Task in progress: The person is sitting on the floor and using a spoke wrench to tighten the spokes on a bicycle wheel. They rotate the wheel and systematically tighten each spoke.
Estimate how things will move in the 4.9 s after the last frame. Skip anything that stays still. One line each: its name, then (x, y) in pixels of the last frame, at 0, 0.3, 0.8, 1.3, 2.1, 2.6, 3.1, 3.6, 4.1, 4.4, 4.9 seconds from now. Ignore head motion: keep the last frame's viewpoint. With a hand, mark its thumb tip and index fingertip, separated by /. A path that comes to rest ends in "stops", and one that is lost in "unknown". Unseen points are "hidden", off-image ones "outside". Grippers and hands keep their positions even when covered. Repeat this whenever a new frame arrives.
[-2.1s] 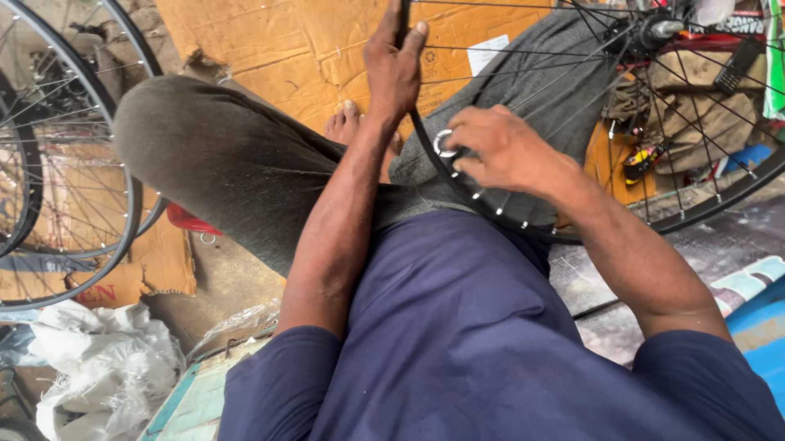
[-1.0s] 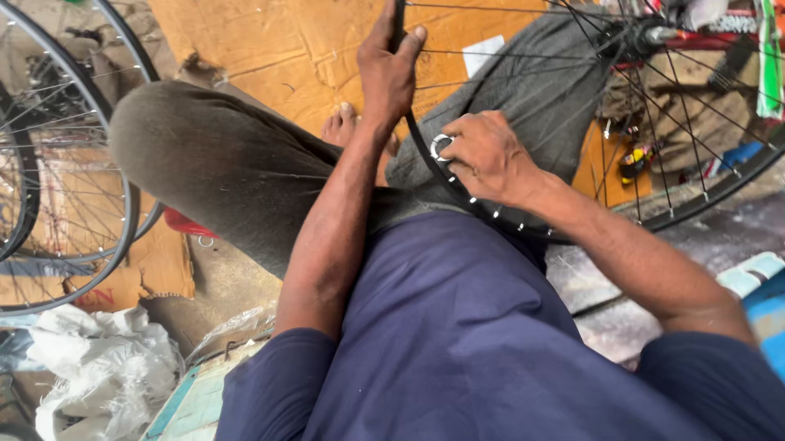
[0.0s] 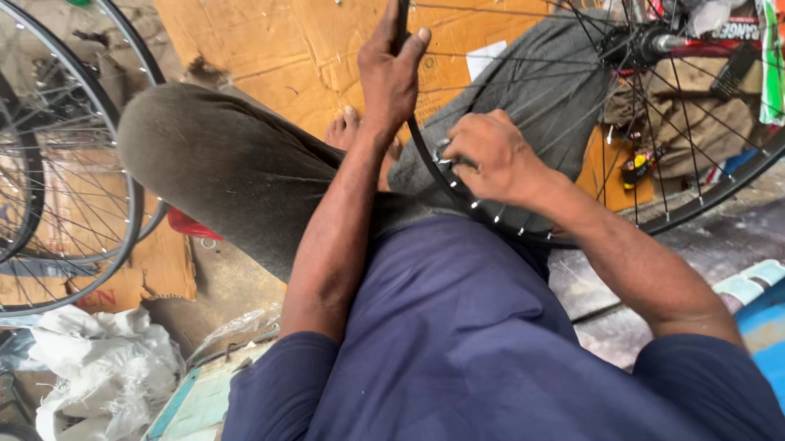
black spoked bicycle wheel: (630, 47) (632, 49) (635, 47) (594, 73) (607, 58) (617, 46) (611, 50) (603, 57) (604, 47) (601, 49) (607, 45)
round silver spoke wrench: (444, 152) (443, 157) (450, 153) (429, 147) (431, 134) (425, 108) (420, 141) (423, 148) (422, 143) stops
left hand: (423, 36)/outside (424, 35)/outside (425, 31)/outside (429, 13)/outside outside (421, 10)/outside (407, 4)/outside (406, 0)/outside (404, 4)/outside (405, 3)/outside outside
right hand: (457, 168)/(453, 155) (455, 143)/(450, 141) (459, 163)/(449, 147) (432, 158)/(428, 138) (433, 150)/(427, 114) (429, 113)/(424, 96) (426, 152)/(420, 125) (431, 161)/(427, 139) (427, 162)/(419, 135) (427, 149)/(418, 130) (428, 142)/(421, 124)

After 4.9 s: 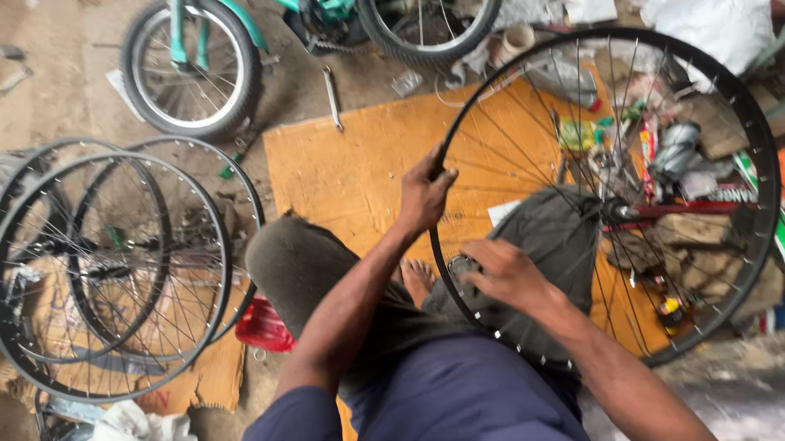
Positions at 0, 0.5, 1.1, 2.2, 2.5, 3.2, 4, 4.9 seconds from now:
round silver spoke wrench: (460, 266) (464, 267) (469, 265) (468, 266) (458, 273) (461, 256) (460, 264) (464, 282)
right hand: (465, 269)/(459, 255) (467, 278)/(462, 265) (471, 278)/(475, 269) (479, 268)/(471, 259) (463, 280)/(458, 264) (467, 259)/(463, 250) (470, 278)/(466, 257) (469, 287)/(469, 275)

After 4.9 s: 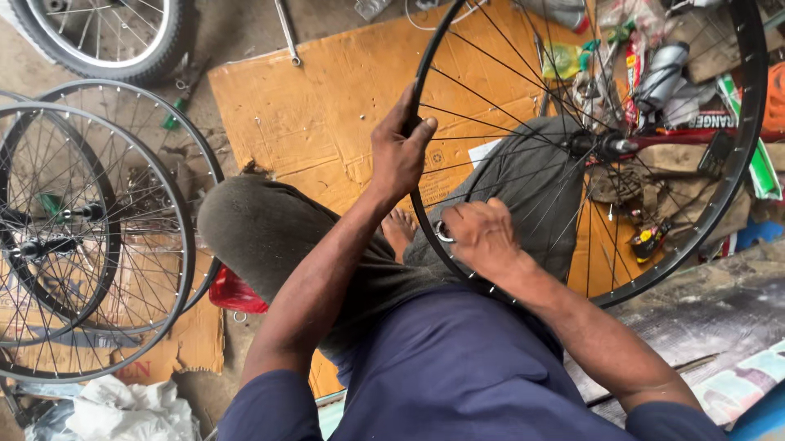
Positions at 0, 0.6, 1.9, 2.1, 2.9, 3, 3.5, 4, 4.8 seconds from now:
round silver spoke wrench: (445, 230) (449, 229) (441, 210) (433, 209) (447, 223) (440, 219) (440, 221) stops
left hand: (433, 122)/(415, 79) (434, 121)/(417, 79) (432, 119)/(408, 79) (430, 112)/(409, 71) (427, 117)/(410, 78) (428, 118)/(412, 78) (426, 115)/(409, 78) (417, 119)/(407, 92) (416, 116)/(405, 89)
right hand: (452, 235)/(451, 223) (456, 246)/(447, 216) (444, 217)/(440, 203) (442, 217)/(438, 205) (457, 235)/(458, 223) (454, 217)/(443, 202) (450, 241)/(440, 218) (441, 243)/(437, 229) (441, 228)/(443, 217)

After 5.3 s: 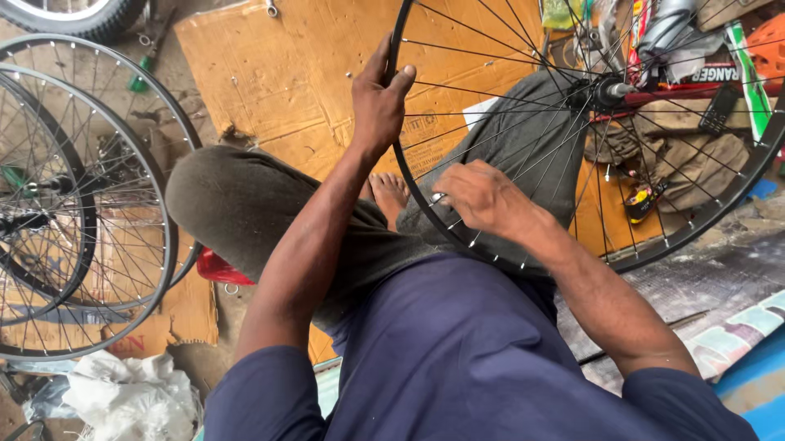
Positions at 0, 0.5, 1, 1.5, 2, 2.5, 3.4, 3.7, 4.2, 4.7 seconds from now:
round silver spoke wrench: (439, 198) (444, 159) (433, 185) (427, 184) (430, 181) (427, 177) (424, 180) (427, 179) (438, 182) (434, 161)
right hand: (446, 202)/(441, 192) (464, 170)/(458, 163) (436, 197)/(437, 175) (438, 178)/(431, 172) (443, 190)/(444, 178) (439, 184)/(431, 167) (436, 186)/(429, 170) (434, 204)/(431, 192) (445, 195)/(442, 179) (448, 166)/(433, 153)

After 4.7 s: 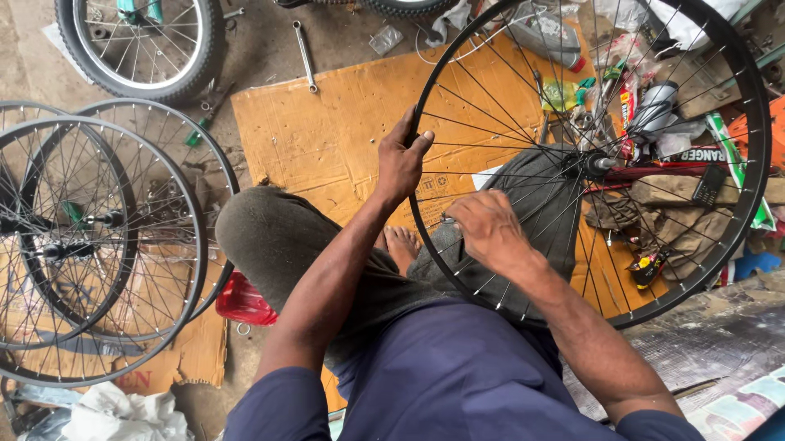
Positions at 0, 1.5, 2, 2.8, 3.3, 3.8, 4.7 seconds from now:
round silver spoke wrench: (449, 218) (440, 221) (443, 226) (439, 231) (437, 228) (437, 240) (444, 232)
right hand: (461, 223)/(448, 212) (444, 233)/(446, 207) (447, 233)/(445, 220) (443, 234)/(442, 222) (448, 231)/(438, 213) (440, 250)/(434, 230) (453, 240)/(448, 222)

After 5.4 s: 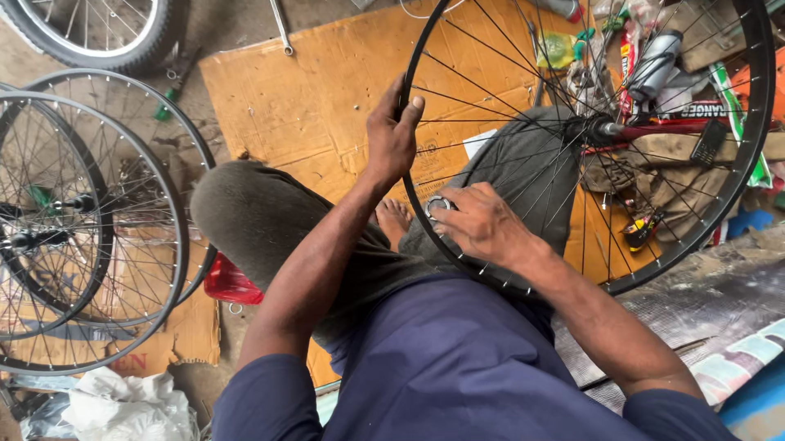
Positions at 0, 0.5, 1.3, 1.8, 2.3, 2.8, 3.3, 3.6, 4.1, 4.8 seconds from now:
round silver spoke wrench: (438, 207) (438, 212) (439, 205) (434, 204) (461, 168) (435, 192) (434, 197) (438, 200) stops
right hand: (445, 229)/(439, 213) (444, 232)/(442, 220) (445, 218)/(443, 191) (439, 214)/(434, 195) (469, 183)/(462, 170) (444, 203)/(437, 188) (440, 202)/(434, 192) (446, 201)/(437, 183) (442, 213)/(444, 184) (443, 214)/(442, 194)

